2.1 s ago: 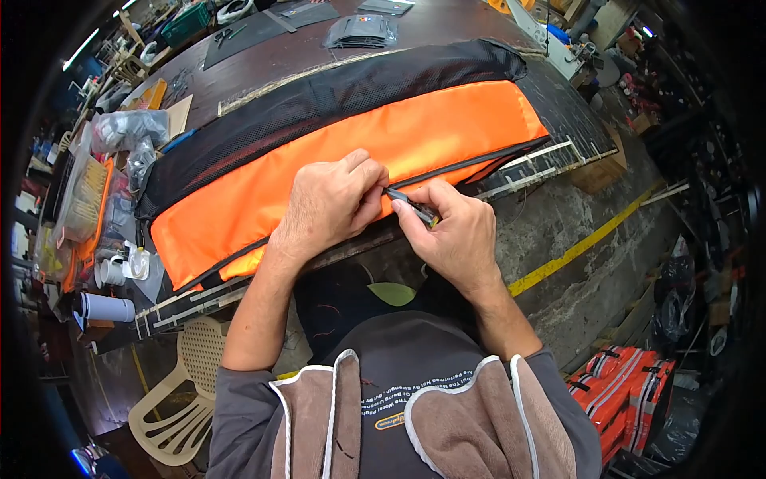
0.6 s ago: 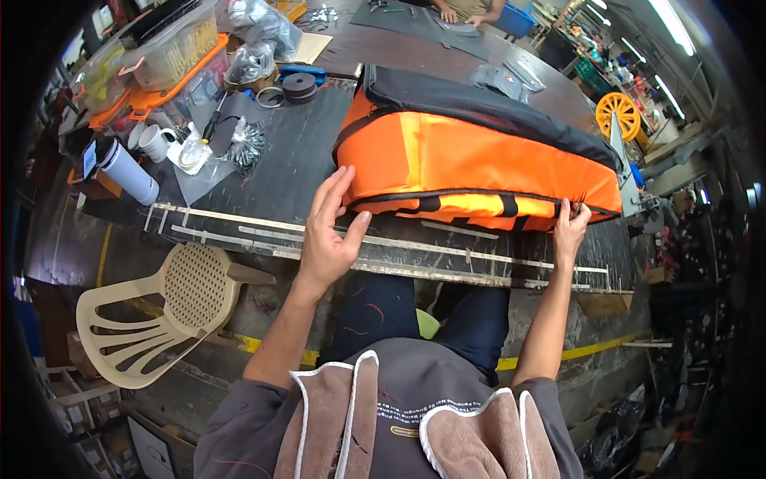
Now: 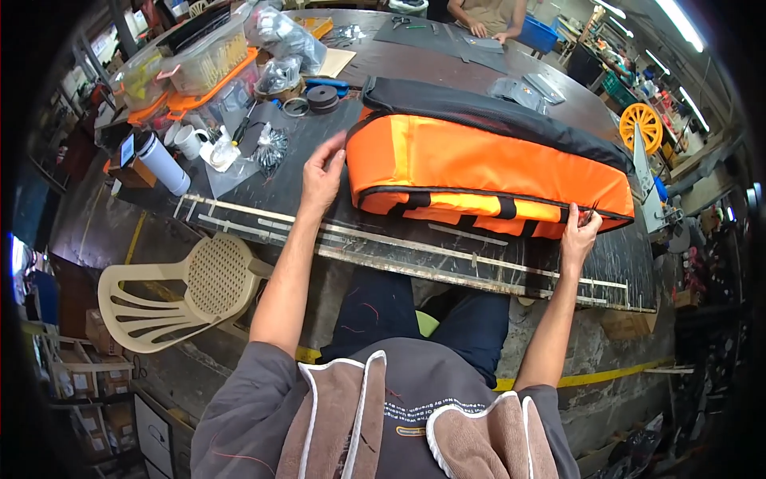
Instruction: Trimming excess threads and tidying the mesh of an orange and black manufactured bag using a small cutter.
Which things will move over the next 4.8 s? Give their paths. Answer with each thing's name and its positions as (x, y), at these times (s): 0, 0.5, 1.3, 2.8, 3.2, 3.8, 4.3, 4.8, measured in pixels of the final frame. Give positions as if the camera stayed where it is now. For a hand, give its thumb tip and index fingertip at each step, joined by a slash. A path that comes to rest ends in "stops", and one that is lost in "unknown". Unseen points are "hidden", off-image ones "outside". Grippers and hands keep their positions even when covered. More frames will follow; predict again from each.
orange and black mesh bag: (491, 158) (576, 201) (583, 205) (582, 204) stops
small thread cutter: (588, 216) (579, 225) (558, 246) (544, 243) (557, 242) (543, 244) (548, 246) (548, 255)
left hand: (343, 149)/(341, 136) (511, 235)/(508, 221) (524, 237)/(524, 236) (528, 236)/(527, 235) (530, 243)/(522, 242) (524, 239)/(521, 241) (515, 241)/(510, 242) (522, 234)/(518, 233)
right hand: (574, 201)/(584, 209) (613, 231)/(620, 247) (558, 254)/(567, 241) (544, 253)/(551, 242) (556, 253)/(564, 242) (545, 254)/(551, 245) (548, 255)/(555, 246) unknown

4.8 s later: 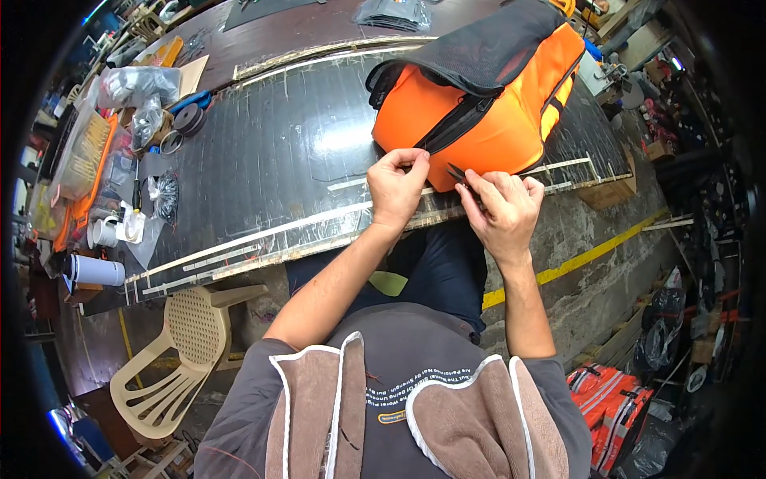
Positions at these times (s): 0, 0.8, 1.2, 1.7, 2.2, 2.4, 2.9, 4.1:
orange and black mesh bag: (479, 91) (480, 94) (479, 95) (480, 94) (478, 93) (479, 93) (480, 94) (518, 89)
small thread cutter: (461, 169) (468, 184) (467, 182) (452, 173) (441, 168) (439, 165) (460, 178) (529, 190)
left hand: (426, 154)/(423, 155) (429, 164)/(426, 167) (430, 155)/(426, 155) (425, 154)/(421, 155) (424, 156)/(420, 156) (425, 156)/(421, 157) (396, 152)/(405, 165) (461, 99)/(473, 74)

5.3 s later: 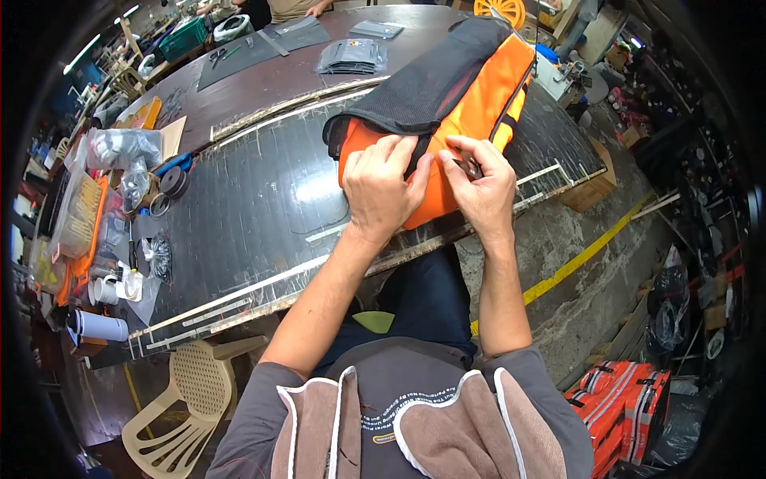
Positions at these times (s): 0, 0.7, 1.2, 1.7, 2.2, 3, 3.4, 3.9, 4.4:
orange and black mesh bag: (445, 114) (407, 122) (397, 122) (405, 121) (405, 106) (402, 116) stops
small thread cutter: (468, 165) (414, 168) (422, 168) (414, 172) (388, 136) (387, 118) (374, 122) (371, 117) (371, 114)
left hand: (429, 159)/(416, 144) (355, 149)/(365, 151) (349, 140)/(346, 144) (368, 173)/(362, 158) (357, 158)/(356, 149) (336, 147)/(337, 144) (337, 138)/(341, 139) stops
right hand: (447, 154)/(453, 144) (406, 168)/(406, 158) (398, 161)/(401, 161) (401, 171)/(400, 158) (367, 140)/(368, 123) (380, 129)/(381, 107) (380, 126)/(376, 115) (379, 122)/(375, 111) (375, 121)/(371, 114)

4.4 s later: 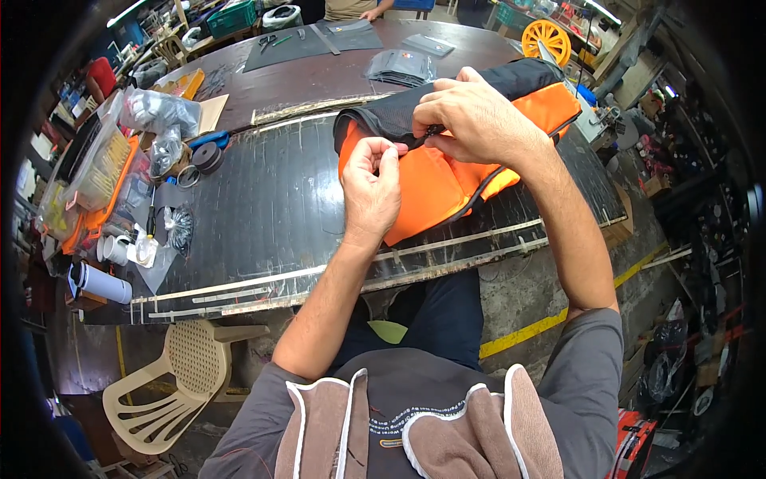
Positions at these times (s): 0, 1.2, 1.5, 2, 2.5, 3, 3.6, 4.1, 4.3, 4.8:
orange and black mesh bag: (461, 144) (474, 148) (462, 148) (457, 150) (453, 152) (452, 155) (450, 154) (458, 159) (462, 160) (473, 162)
small thread cutter: (431, 132) (394, 123) (508, 176) (465, 216) (431, 203) (422, 206) (451, 121) (549, 129) (539, 218) (529, 241)
left hand: (392, 146)/(396, 149) (393, 163)/(395, 160) (388, 173)/(390, 170) (383, 175)/(385, 174) unknown
right hand: (433, 140)/(431, 132) (380, 129)/(404, 131) (488, 165)/(483, 174) (450, 214)/(465, 202) (418, 198)/(430, 195) (413, 205)/(425, 203) (402, 146)/(437, 104) (512, 130)/(532, 111) (509, 211)/(530, 207) (507, 236)/(517, 236)

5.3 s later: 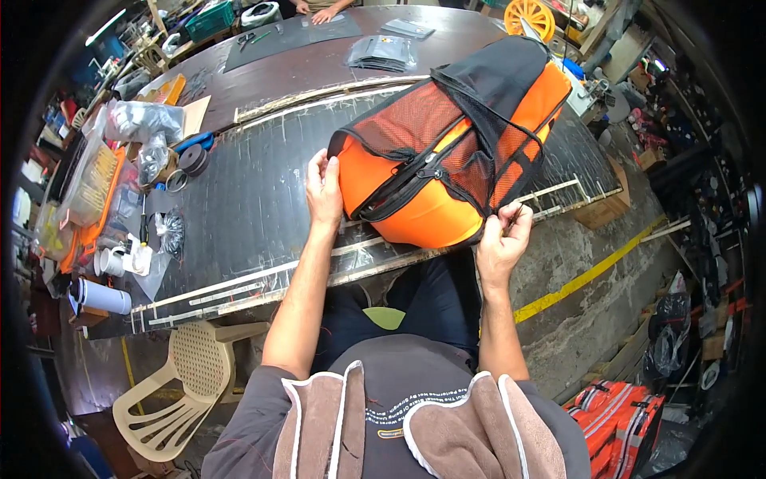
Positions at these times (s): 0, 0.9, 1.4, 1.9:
orange and black mesh bag: (452, 138) (454, 138) (451, 136) (470, 156)
small thread cutter: (512, 219) (529, 215) (519, 223) (547, 238)
left hand: (329, 159)/(324, 151) (334, 156)/(336, 149) (332, 160)/(329, 147) (334, 133)/(346, 127)
right hand: (491, 216)/(499, 214) (501, 206)/(512, 211) (497, 209)/(505, 221) (519, 225)/(533, 234)

